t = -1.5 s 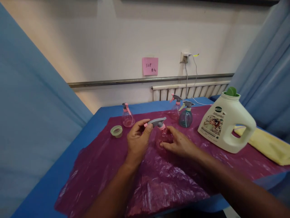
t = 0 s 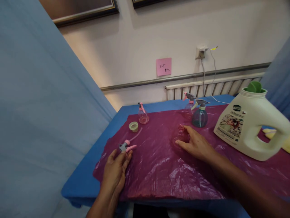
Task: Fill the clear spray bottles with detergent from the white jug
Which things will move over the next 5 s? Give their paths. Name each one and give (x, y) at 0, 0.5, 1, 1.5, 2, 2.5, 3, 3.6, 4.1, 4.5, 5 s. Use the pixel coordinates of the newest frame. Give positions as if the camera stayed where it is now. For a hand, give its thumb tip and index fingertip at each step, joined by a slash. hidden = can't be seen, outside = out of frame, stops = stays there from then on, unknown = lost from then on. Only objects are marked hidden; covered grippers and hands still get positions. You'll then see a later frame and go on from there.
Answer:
clear pink bottle body: (180, 137) (180, 138) (179, 137) (178, 136) (178, 136) (173, 131) (178, 131) (177, 133) (178, 132) (176, 130) (176, 130)
clear pink spray bottle: (143, 114) (143, 114) (142, 114) (147, 113) (150, 113) stops
white detergent jug: (250, 124) (250, 124) (250, 124) (250, 124) (250, 124) (250, 124) (250, 124) (250, 124) (246, 122) (242, 121) (239, 129)
left hand: (126, 152)/(120, 148) (133, 152)/(129, 149) (146, 113)/(141, 111) (149, 110)/(147, 109) (147, 109)/(147, 105) (148, 105)/(148, 101) (147, 105)/(148, 101) (173, 133)/(168, 116) (184, 140)/(174, 123) (181, 138)/(173, 122) (180, 139)/(172, 122)
right hand: (178, 140)/(180, 127) (177, 141)/(180, 127) (179, 144)/(182, 129) (181, 143)/(182, 130) (180, 143)/(181, 131) (179, 139)/(181, 128) (173, 134)/(177, 124) unknown

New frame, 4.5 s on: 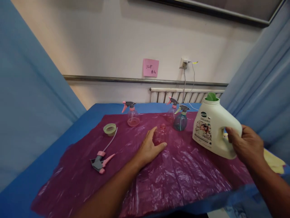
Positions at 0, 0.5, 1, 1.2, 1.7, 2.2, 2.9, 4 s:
white detergent jug: (215, 128) (214, 136) (211, 135) (212, 135) (214, 134) (215, 133) (217, 132) (219, 130)
right hand: (227, 128)/(230, 131) (218, 127)/(221, 125) (208, 130)/(211, 127) (210, 130)/(212, 126) (210, 129)/(211, 125) (211, 128)/(211, 123) (210, 127)/(212, 122) (210, 125)/(210, 120)

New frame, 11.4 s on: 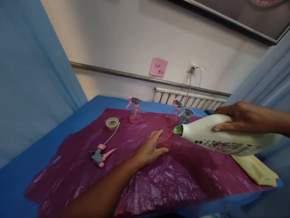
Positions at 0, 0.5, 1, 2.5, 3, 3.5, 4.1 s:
pink and grey spray head with tube: (99, 156) (99, 156) (99, 156) (99, 156) (97, 169) (156, 106) (178, 111)
white detergent jug: (221, 137) (218, 141) (213, 140) (225, 141) stops

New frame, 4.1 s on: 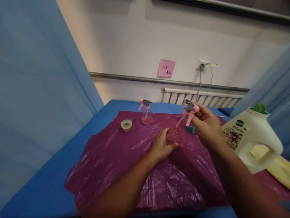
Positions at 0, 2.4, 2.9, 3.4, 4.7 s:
clear pink bottle body: (173, 137) hidden (173, 137) hidden (168, 134)
pink and grey spray head with tube: (190, 110) (177, 121) (178, 120) (180, 121) (172, 116)
right hand: (188, 112)/(192, 103) (170, 125)/(177, 125) (178, 127)/(176, 124) (176, 131)/(178, 124) (173, 112)/(174, 111)

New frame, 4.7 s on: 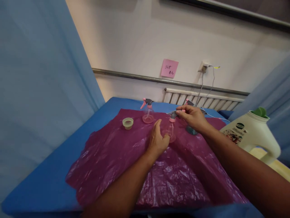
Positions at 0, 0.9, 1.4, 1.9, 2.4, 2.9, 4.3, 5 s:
clear pink bottle body: (169, 133) (161, 113) stops
pink and grey spray head with tube: (174, 115) (166, 101) stops
clear teal spray bottle: (192, 128) (192, 128) (192, 128) (196, 120) (179, 132) (178, 133) stops
left hand: (166, 136)/(162, 121) (162, 132)/(163, 127) (164, 132)/(167, 130) (170, 133)/(169, 128) (181, 146)/(173, 128) (180, 146)/(176, 129) stops
right hand: (176, 111)/(176, 110) (177, 93)/(179, 91) (204, 111)/(202, 105) (199, 113)/(198, 110) (182, 123)/(180, 119) (178, 131)/(181, 128) (178, 133)/(178, 126) (180, 134)/(179, 124)

